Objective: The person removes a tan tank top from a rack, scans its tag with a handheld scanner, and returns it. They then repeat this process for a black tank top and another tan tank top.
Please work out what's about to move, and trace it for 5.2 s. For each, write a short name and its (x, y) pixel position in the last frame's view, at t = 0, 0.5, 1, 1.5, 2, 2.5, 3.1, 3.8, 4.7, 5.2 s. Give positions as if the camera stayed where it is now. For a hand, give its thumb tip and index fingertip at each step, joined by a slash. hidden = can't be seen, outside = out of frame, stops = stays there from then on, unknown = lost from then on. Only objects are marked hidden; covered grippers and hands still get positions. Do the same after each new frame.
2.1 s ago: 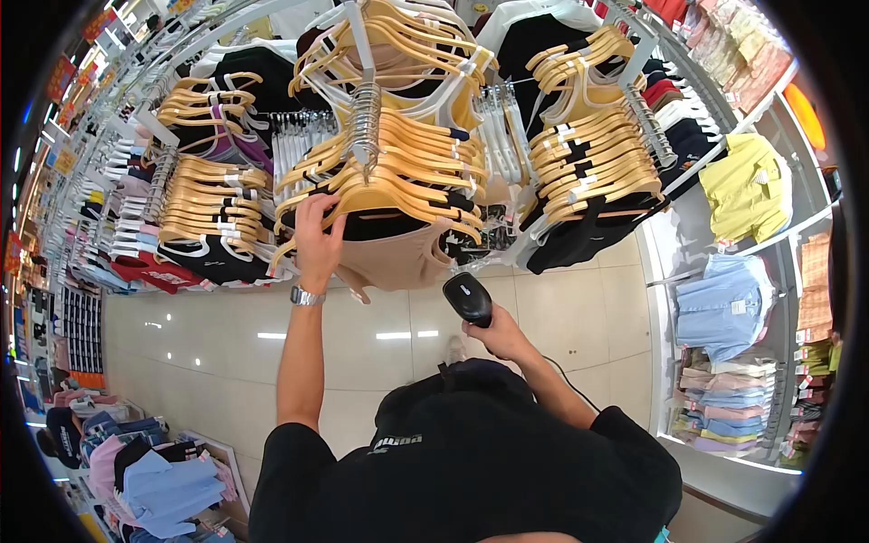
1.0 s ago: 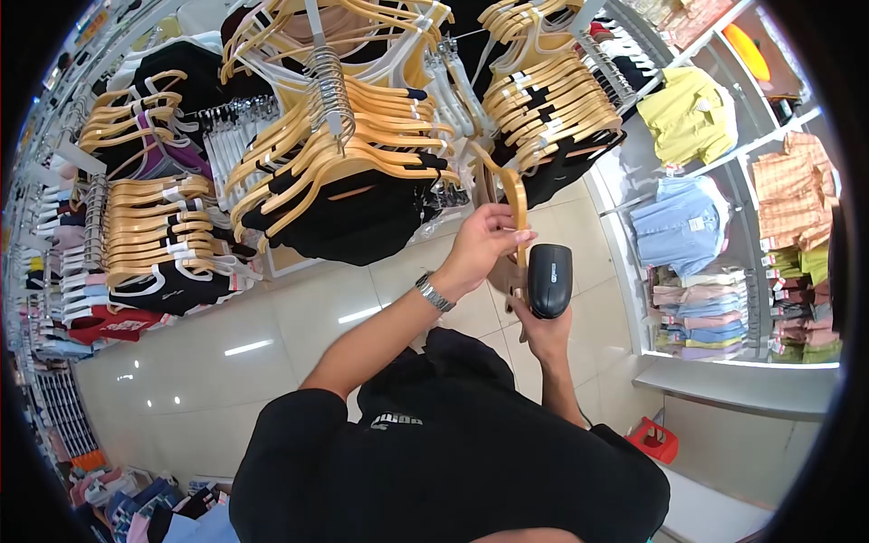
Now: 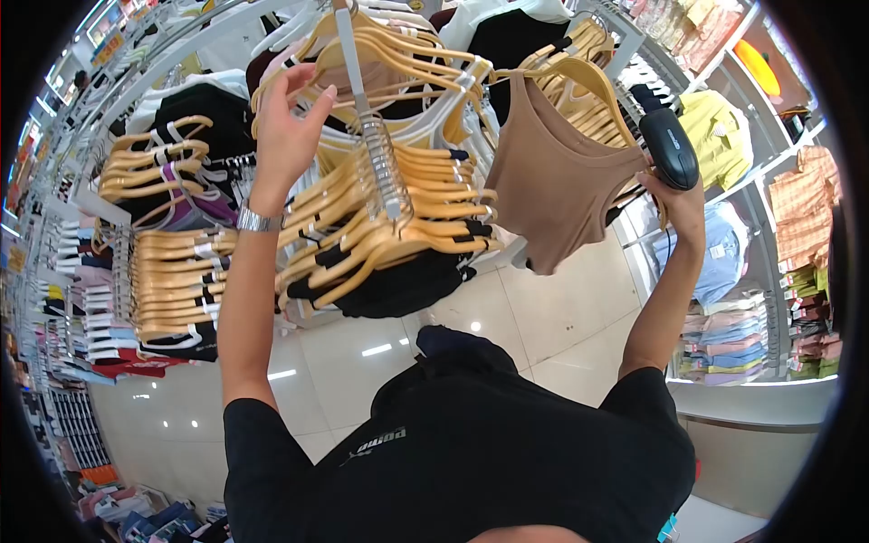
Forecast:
black handheld barcode scanner: (669, 151) (653, 86) (620, 47) (654, 41) (649, 22) outside (453, 2) (462, 4) outside (442, 12)
tan tank top on a wooden hanger: (559, 174) (550, 133) (518, 90) (543, 89) (538, 79) (449, 42) (414, 48) (387, 78) (376, 75) (378, 84)
left hand: (333, 90)/(312, 70) (378, 42)/(360, 29) (372, 57)/(358, 36) (375, 53)/(365, 40) (374, 58)/(361, 31) (373, 53)/(362, 42) (328, 45)/(338, 36) (310, 73)/(314, 80) (310, 107)/(314, 91) (298, 99)/(306, 103)
right hand: (641, 177)/(650, 161) (633, 115)/(636, 89) (604, 74)/(605, 45) (640, 72)/(635, 44) (637, 52)/(629, 23) (524, 12)/outside (464, 32)/(445, 7) (467, 38)/(450, 15) (473, 11)/outside (449, 42)/(436, 28)

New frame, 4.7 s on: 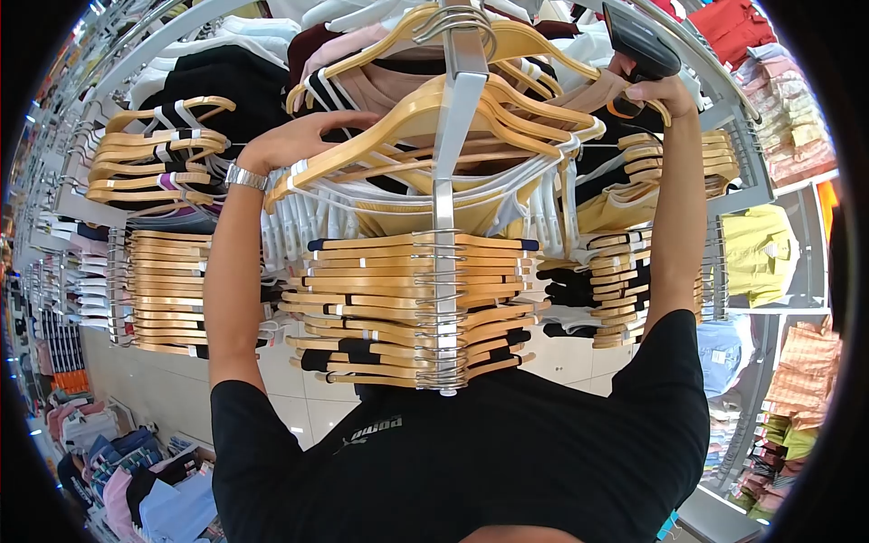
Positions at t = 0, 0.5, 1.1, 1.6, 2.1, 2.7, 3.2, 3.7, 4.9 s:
black handheld barcode scanner: (641, 43) (587, 68) (568, 31) (538, 35) (558, 37) (613, 74) (618, 102) (671, 173) (734, 383)
tan tank top on a wooden hanger: (468, 122) (466, 136) (467, 136) (463, 148) stops
black tank top with white trim: hidden hidden hidden hidden hidden (550, 92) (551, 102) (608, 146) (612, 265)
wooden hanger: hidden hidden hidden (476, 28) (493, 16) (532, 19) (547, 34) (618, 89) (774, 300)
left hand: (366, 153)/(377, 114) (351, 132)/(361, 126) (331, 123)/(328, 131) (386, 51)/(375, 38) (403, 31)/(409, 13) (332, 13)/outside (569, 209)/(578, 161) (561, 216)/(571, 173) (554, 219)/(568, 174)
right hand: (631, 93)/(624, 66) (580, 116)/(569, 83) (552, 67)/(551, 56) (527, 72)/(539, 48) (540, 82)/(555, 54) (591, 121)/(598, 103) (587, 145)/(594, 132) (638, 198)/(650, 189) (702, 358)/(722, 355)

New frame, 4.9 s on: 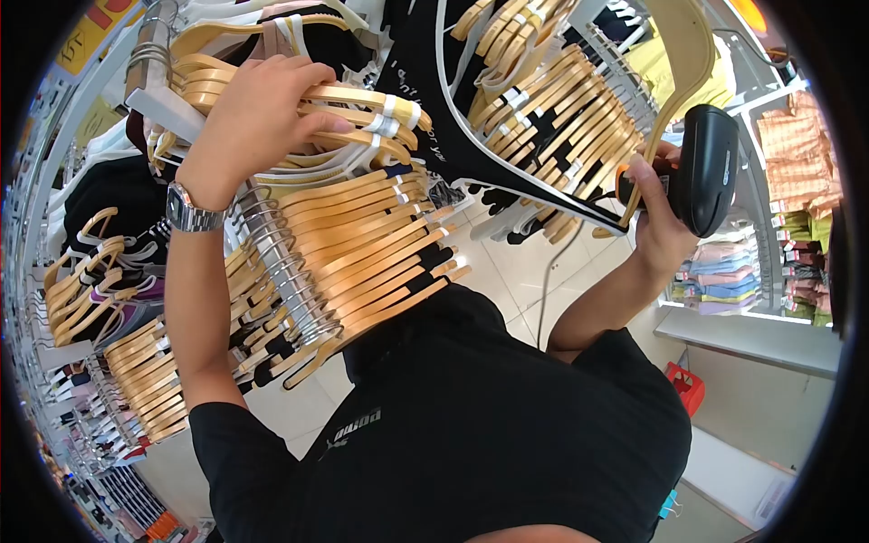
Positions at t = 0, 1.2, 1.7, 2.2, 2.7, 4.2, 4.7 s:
black handheld barcode scanner: (701, 171) (691, 309) (667, 321) (678, 323) (688, 331) (695, 382) (689, 376)
black tank top with white trim: (441, 122) (439, 116) (508, 143) (479, 111) (510, 142) (581, 364) (571, 368)
wooden hanger: (679, 41) (706, 147) (696, 181) (695, 208) (707, 229) (678, 309) (628, 353)
left hand: (337, 121)/(328, 75) (378, 210)/(401, 142) (485, 200)/(470, 117) (473, 136)/(446, 108) (502, 107)/(491, 97) (551, 314)/(527, 301) (538, 372)/(538, 361)
right hand: (635, 161)/(661, 145) (633, 270)/(662, 263) (609, 289)/(641, 296) (633, 303)/(658, 303) (652, 310)/(668, 302) (644, 392)/(669, 382) (642, 397)/(661, 369)

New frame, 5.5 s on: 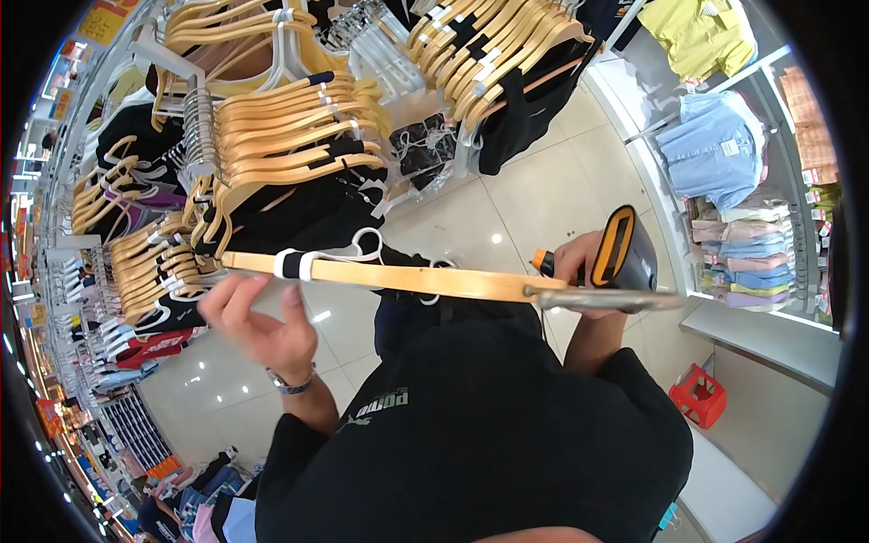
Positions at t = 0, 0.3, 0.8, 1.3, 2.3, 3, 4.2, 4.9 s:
black handheld barcode scanner: (619, 258) (588, 212) (421, 201) (390, 278) (460, 189) (461, 181) (439, 203) (392, 122)
black tank top with white trim: (380, 261) (336, 259) (300, 278) (340, 314) (342, 283) (348, 276) (335, 273) (301, 261)
wooden hanger: (468, 284) (416, 234) (317, 123) (373, 215) (296, 273) (291, 274) (277, 249) (242, 211)
left hand: (293, 279)/(255, 275) (311, 273)/(290, 256) (214, 269)/(208, 256) (279, 314)/(266, 308) (258, 336)/(256, 335) (255, 333)/(253, 330) (259, 307)/(255, 299) (220, 291)/(217, 280)
right hand: (570, 310)/(570, 281) (542, 272)/(542, 241) (407, 211)/(412, 214) (359, 281)/(360, 273) (470, 197)/(460, 190) (457, 205)/(453, 188) (452, 231)/(435, 196) (383, 168)/(374, 136)

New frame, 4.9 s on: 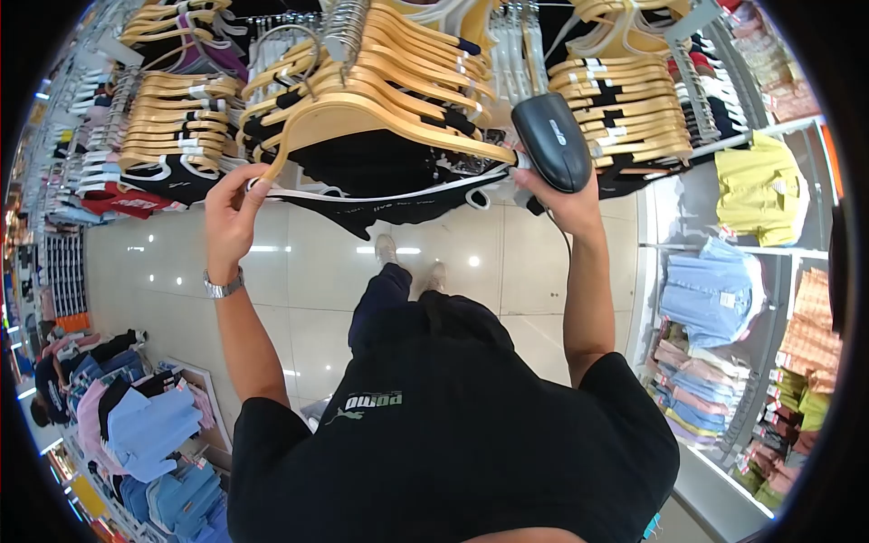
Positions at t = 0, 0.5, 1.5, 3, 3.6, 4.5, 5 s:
black handheld barcode scanner: (550, 143) (540, 148) (530, 193) (455, 257) (445, 263) (400, 261) (453, 230)
black tank top with white trim: (387, 206) (370, 187) (365, 195) (384, 227) (362, 217) (337, 265) (344, 249)
wooden hanger: (346, 118) (354, 101) stops
left hand: (266, 185)/(269, 171) (271, 151)/(279, 139) (296, 188)/(303, 167) (412, 261)/(409, 254) (391, 229)/(388, 231) (301, 261)/(302, 203) (231, 234)/(239, 207)
right hand: (517, 173)/(525, 141) (512, 181)/(515, 149) (506, 195)/(519, 175) (449, 274)/(450, 268) (439, 281)/(442, 279) (385, 277)/(390, 269) (433, 259)/(441, 240)

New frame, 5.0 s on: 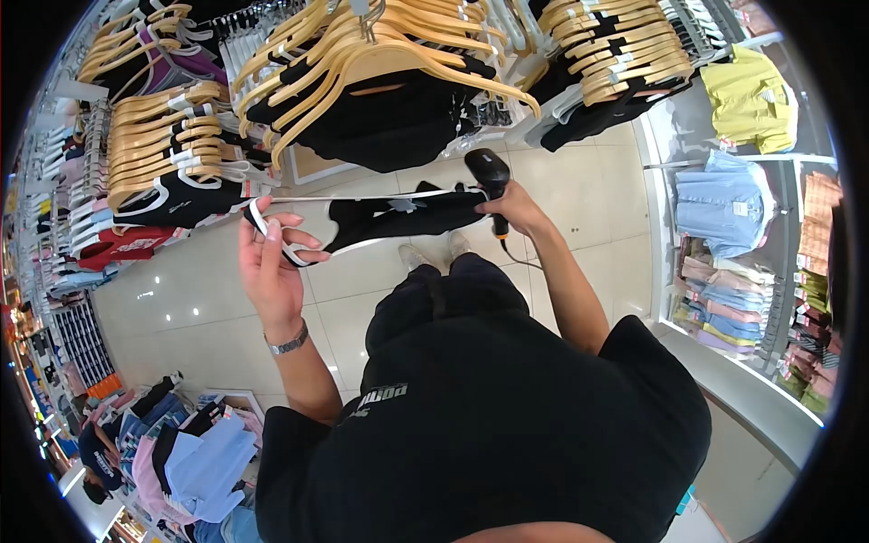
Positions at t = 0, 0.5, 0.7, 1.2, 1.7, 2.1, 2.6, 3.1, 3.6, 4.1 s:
black handheld barcode scanner: (490, 178) (529, 156) (540, 151) (528, 154) (530, 157) (531, 160) (525, 158) (460, 195) (430, 207) (436, 209)
black tank top with white trim: (394, 217) (395, 198) (402, 189) (394, 186) (394, 196) (412, 192) (414, 194) (378, 206) (349, 231) (337, 243)
wooden hanger: (384, 61) (384, 61) (384, 61) (384, 61) (382, 60) (399, 54) (403, 53) (392, 63) (383, 75) (386, 77)
left hand: (271, 228)/(270, 197) (251, 203)/(259, 188) (254, 189)/(260, 173) (266, 165)/(272, 159) (280, 157)/(282, 150) (307, 159)/(310, 144) (317, 167)/(314, 156) (295, 186)/(298, 179) (275, 201)/(282, 194) (284, 205)/(288, 197)
right hand: (477, 211)/(479, 190) (513, 168)/(518, 152) (532, 157)/(532, 142) (515, 167)/(517, 146) (515, 170)/(518, 151) (517, 173)/(520, 154) (509, 173)/(512, 153) (458, 211)/(443, 193) (425, 220)/(412, 213) (421, 215)/(419, 214)

